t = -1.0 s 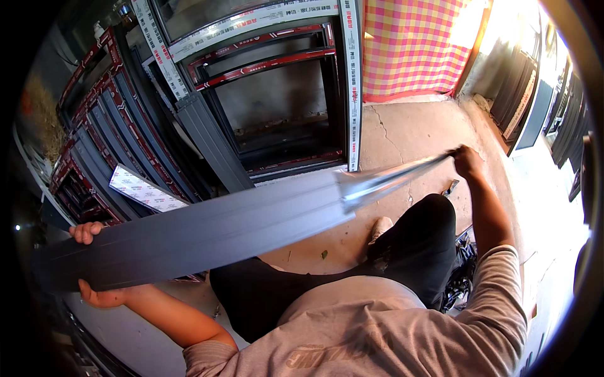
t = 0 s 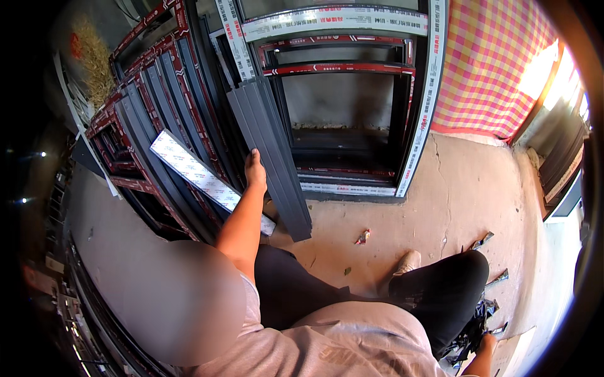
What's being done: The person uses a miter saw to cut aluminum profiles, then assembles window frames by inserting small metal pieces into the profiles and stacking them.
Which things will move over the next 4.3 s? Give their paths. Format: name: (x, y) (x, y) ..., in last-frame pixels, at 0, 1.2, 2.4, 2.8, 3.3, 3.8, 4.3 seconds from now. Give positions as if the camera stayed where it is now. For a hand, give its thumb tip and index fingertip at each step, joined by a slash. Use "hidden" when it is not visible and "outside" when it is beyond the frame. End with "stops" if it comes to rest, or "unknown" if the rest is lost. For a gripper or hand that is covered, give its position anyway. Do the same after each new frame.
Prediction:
gray aluminum profile with white printed film: (206, 181) (181, 184) (181, 207) (340, 214) (359, 230) (355, 222) (356, 224)
left hand: (253, 149)/(256, 149) (204, 133)/(192, 128) (202, 187)/(204, 182) (344, 216)/(355, 184) (371, 225)/(377, 198) (366, 220)/(373, 192) (369, 222)/(371, 190)
right hand: (490, 330)/(488, 331) (494, 299)/(491, 303) (539, 261)/(537, 260) (430, 210)/(430, 187) (372, 205)/(370, 185) (368, 199)/(364, 181) (376, 193)/(365, 180)

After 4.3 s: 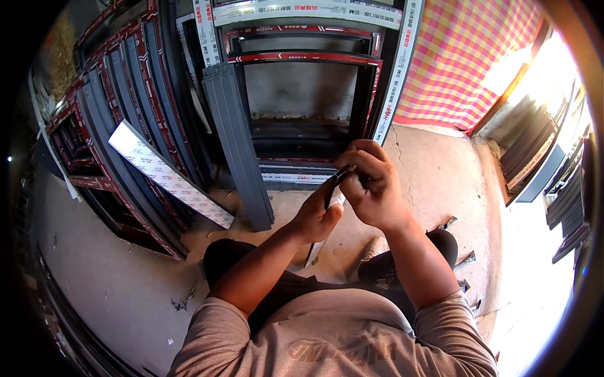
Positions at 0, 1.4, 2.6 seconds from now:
gray aluminum profile with white printed film: (328, 209) (307, 188) (213, 209)
dark protective film strip: hidden (346, 216) (375, 193)
left hand: (342, 207)/(342, 175) (316, 203)/(321, 177) (99, 245)/(104, 166)
right hand: (352, 176)/(340, 163) (385, 206)/(386, 210) (437, 188)/(440, 191)

